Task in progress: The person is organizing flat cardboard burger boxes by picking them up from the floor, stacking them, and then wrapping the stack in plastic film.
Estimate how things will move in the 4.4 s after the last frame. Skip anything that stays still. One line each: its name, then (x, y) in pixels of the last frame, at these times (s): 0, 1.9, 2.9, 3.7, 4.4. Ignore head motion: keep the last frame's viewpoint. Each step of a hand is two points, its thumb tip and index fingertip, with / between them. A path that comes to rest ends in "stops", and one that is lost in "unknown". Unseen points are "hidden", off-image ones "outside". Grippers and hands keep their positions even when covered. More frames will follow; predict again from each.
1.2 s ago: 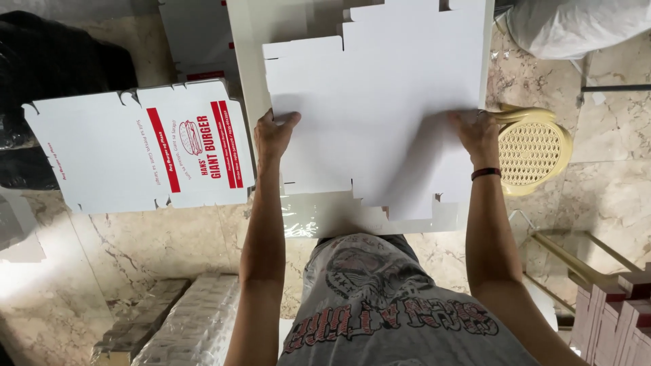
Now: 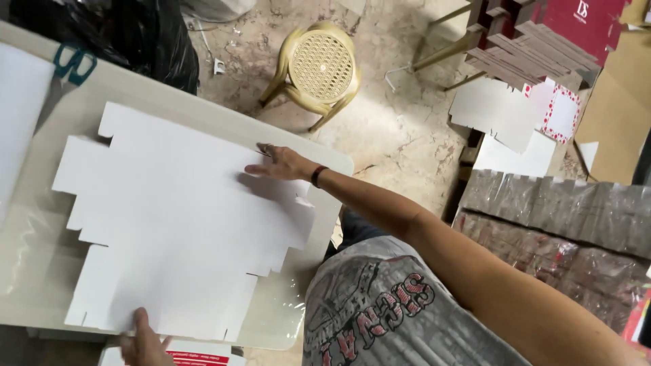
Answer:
stack of white flat cardboard boxes: (183, 224) (205, 217) (244, 212) (259, 205) (189, 206)
right hand: (246, 169)/(259, 143) (292, 165)/(299, 150) (321, 185)/(304, 173) (308, 179)/(306, 161) (300, 173)/(300, 159)

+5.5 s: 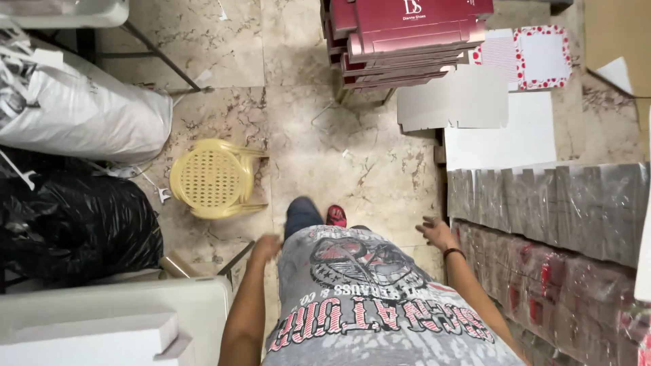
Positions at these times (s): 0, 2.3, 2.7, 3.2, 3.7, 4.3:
maroon and white flat cardboard box sheets: (409, 18) hidden hidden hidden (261, 187) outside

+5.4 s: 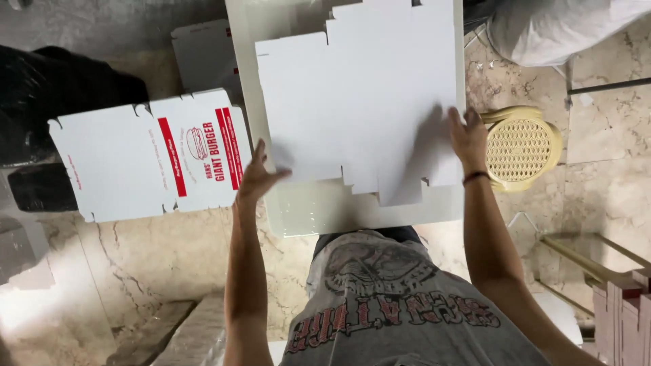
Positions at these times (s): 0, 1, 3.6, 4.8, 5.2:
maroon and white flat cardboard box sheets: (358, 100) (358, 107) (426, 108) (357, 102) (354, 101)
left hand: (292, 173)/(261, 140) (304, 181)/(267, 154) (267, 163)/(284, 174) (297, 189)/(269, 153) (308, 153)/(265, 111)
right hand: (449, 105)/(464, 106) (429, 151)/(459, 136) (522, 153)/(506, 146) (420, 168)/(455, 149) (441, 195)/(440, 184)

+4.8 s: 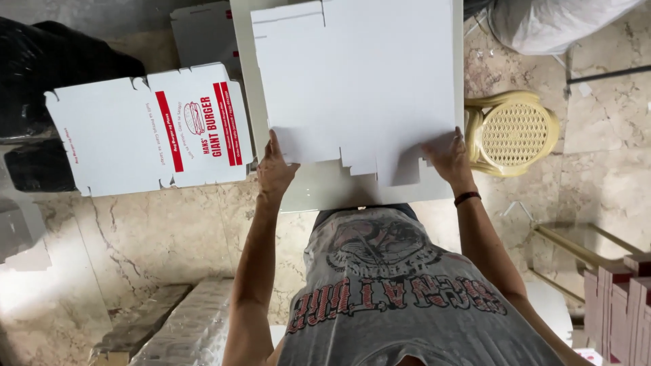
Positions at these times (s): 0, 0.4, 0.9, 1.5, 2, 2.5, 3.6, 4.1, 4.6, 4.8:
stack of white flat cardboard boxes: hidden hidden hidden hidden hidden hidden (354, 83) (356, 107) (361, 120) (360, 123)
maroon and white flat cardboard box sheets: (358, 81) (355, 80) (365, 68) (365, 74) (363, 75) (365, 77) hidden hidden hidden hidden
left hand: (297, 169)/(270, 132) (308, 130)/(267, 87) outside outside (289, 38)/(250, 9) (287, 18)/(274, 11) (289, 166)/(268, 137) (304, 163)/(274, 141) (305, 161)/(274, 134) (303, 162)/(272, 135)
right hand: (418, 150)/(453, 133) (438, 176)/(438, 169) (394, 183)/(379, 186) (432, 173)/(409, 172) (429, 42)/(458, 40) (440, 50)/(452, 41) (451, 82)/(454, 88) (433, 93)/(455, 93) unknown

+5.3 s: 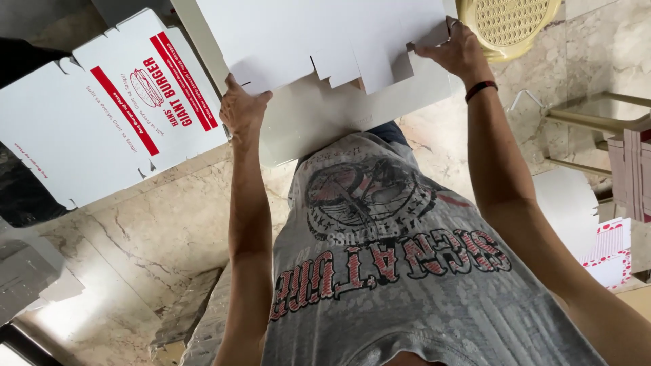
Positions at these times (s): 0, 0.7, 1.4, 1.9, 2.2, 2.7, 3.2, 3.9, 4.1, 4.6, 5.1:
stack of white flat cardboard boxes: (325, 33) (328, 32) (337, 34) outside (328, 15) (352, 64) (325, 30) outside outside (369, 95) (369, 95)
left hand: (270, 92)/(230, 77) (274, 87)/(240, 80) (277, 90)/(241, 85) (270, 91)/(243, 88) (273, 91)/(244, 88) (272, 94)/(241, 82) (208, 59)/(188, 69) outside outside (194, 74)/(175, 76) (282, 167)/(268, 155)
right hand: (416, 53)/(438, 34) (434, 43)/(447, 13) (435, 43)/(457, 22) (439, 42)/(454, 32) (436, 51)/(454, 35) (434, 62)/(440, 38) outside outside outside outside (445, 98)/(450, 82)

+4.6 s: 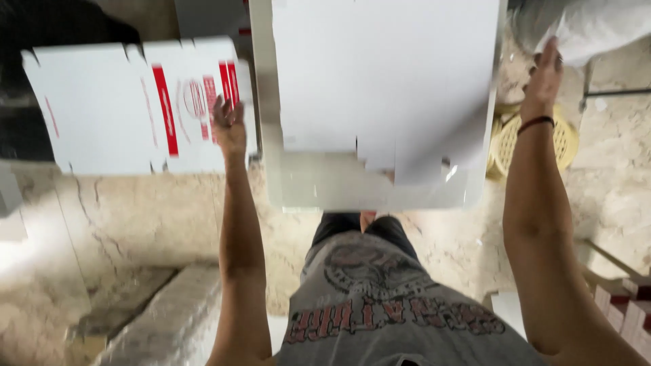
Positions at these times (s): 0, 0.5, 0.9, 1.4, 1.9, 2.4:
clear plastic film: (356, 191) (356, 191) (363, 214) (362, 276) outside outside
left hand: (242, 103)/(223, 95) (283, 205)/(275, 188) (308, 192)/(304, 182) (309, 278)/(308, 275) (307, 349)/(301, 348) outside/(306, 362)
right hand: (556, 37)/(551, 45) (453, 198)/(462, 187) (413, 197)/(422, 190) (422, 285)/(426, 278) (442, 357)/(439, 339) outside

